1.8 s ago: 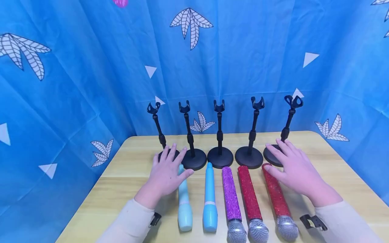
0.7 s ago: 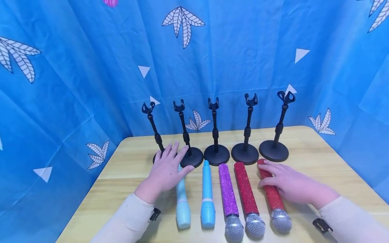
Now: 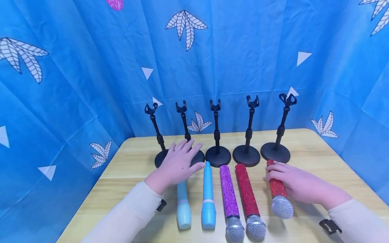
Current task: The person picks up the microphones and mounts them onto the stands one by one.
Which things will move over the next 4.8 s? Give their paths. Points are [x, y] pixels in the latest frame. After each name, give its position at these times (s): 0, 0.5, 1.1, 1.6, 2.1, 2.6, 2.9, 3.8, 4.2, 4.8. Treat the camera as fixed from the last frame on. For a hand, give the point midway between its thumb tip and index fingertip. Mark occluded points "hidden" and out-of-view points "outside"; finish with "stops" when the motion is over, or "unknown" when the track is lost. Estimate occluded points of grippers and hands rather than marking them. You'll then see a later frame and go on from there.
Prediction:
red glitter microphone: [278, 189] [293, 179] [313, 162] [317, 158] [315, 154] [318, 153] [318, 150] [315, 120] [309, 105] [301, 103]
black microphone stand: [281, 130] [281, 130] [281, 130] [281, 130] [281, 130] [282, 130] [285, 137] [282, 149] [281, 153] [281, 154]
left hand: [202, 154] [226, 149] [255, 141] [277, 128] [280, 116] [289, 120] [292, 130] [288, 146] [286, 151] [286, 151]
right hand: [273, 185] [285, 177] [304, 162] [306, 160] [305, 156] [307, 157] [306, 156] [304, 124] [294, 112] [289, 108]

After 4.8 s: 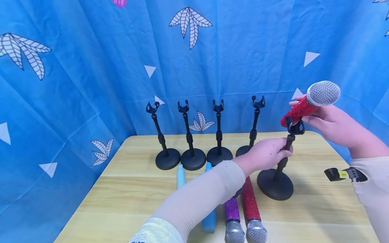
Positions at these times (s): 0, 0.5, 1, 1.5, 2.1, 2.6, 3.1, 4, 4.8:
red glitter microphone: [308, 106] [301, 109] [303, 112] [303, 116] [299, 126] stops
right hand: [294, 110] [289, 114] [285, 126] [283, 128] [283, 126] [283, 126] [285, 126] [288, 129] [296, 127]

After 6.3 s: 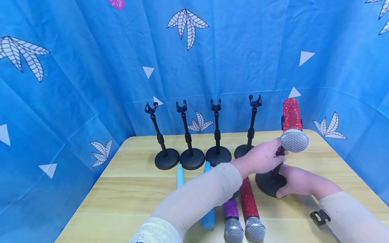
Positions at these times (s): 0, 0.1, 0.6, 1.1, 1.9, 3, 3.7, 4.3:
red glitter microphone: [293, 124] [293, 124] [294, 125] [290, 129] [289, 134] [289, 137] stops
left hand: [287, 153] [286, 155] [287, 156] [286, 158] [283, 160] stops

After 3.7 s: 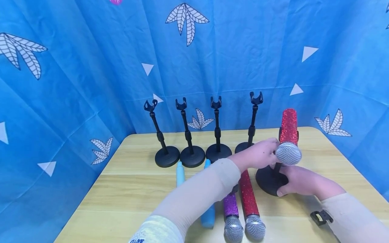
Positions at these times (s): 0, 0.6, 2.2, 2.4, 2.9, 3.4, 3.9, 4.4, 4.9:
red glitter microphone: [289, 136] [289, 135] [294, 123] [295, 119] [294, 112] stops
black microphone stand: [280, 159] [281, 159] [282, 142] [284, 138] [282, 129] [279, 130] [274, 132] stops
left hand: [282, 157] [284, 156] [270, 185] [273, 180] [276, 172] [276, 167] [266, 166] [247, 161] [215, 156]
right hand: [272, 182] [273, 183] [283, 180] [283, 174] unknown

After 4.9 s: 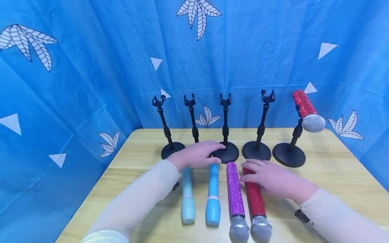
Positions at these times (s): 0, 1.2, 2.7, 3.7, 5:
red glitter microphone: [255, 201] [299, 160] [298, 108] [283, 102] [271, 105]
black microphone stand: [261, 129] [261, 129] [257, 153] [256, 155] [256, 156]
left hand: [223, 155] [262, 117] [260, 148] [259, 151] [258, 152]
right hand: [248, 184] [290, 160] [277, 109] [264, 105] [251, 114]

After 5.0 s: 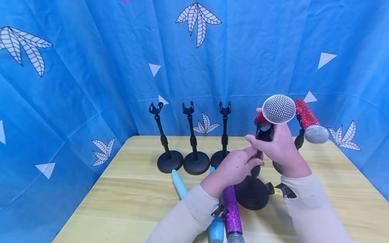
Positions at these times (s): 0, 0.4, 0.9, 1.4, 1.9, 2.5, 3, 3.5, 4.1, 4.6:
red glitter microphone: [273, 113] [271, 109] [270, 122] [271, 124] [273, 127] [271, 133] [269, 137] [269, 139] stops
right hand: [252, 122] [254, 123] [251, 127] [253, 125] [256, 127] [254, 127] [253, 129] [250, 131] [251, 128] [249, 132]

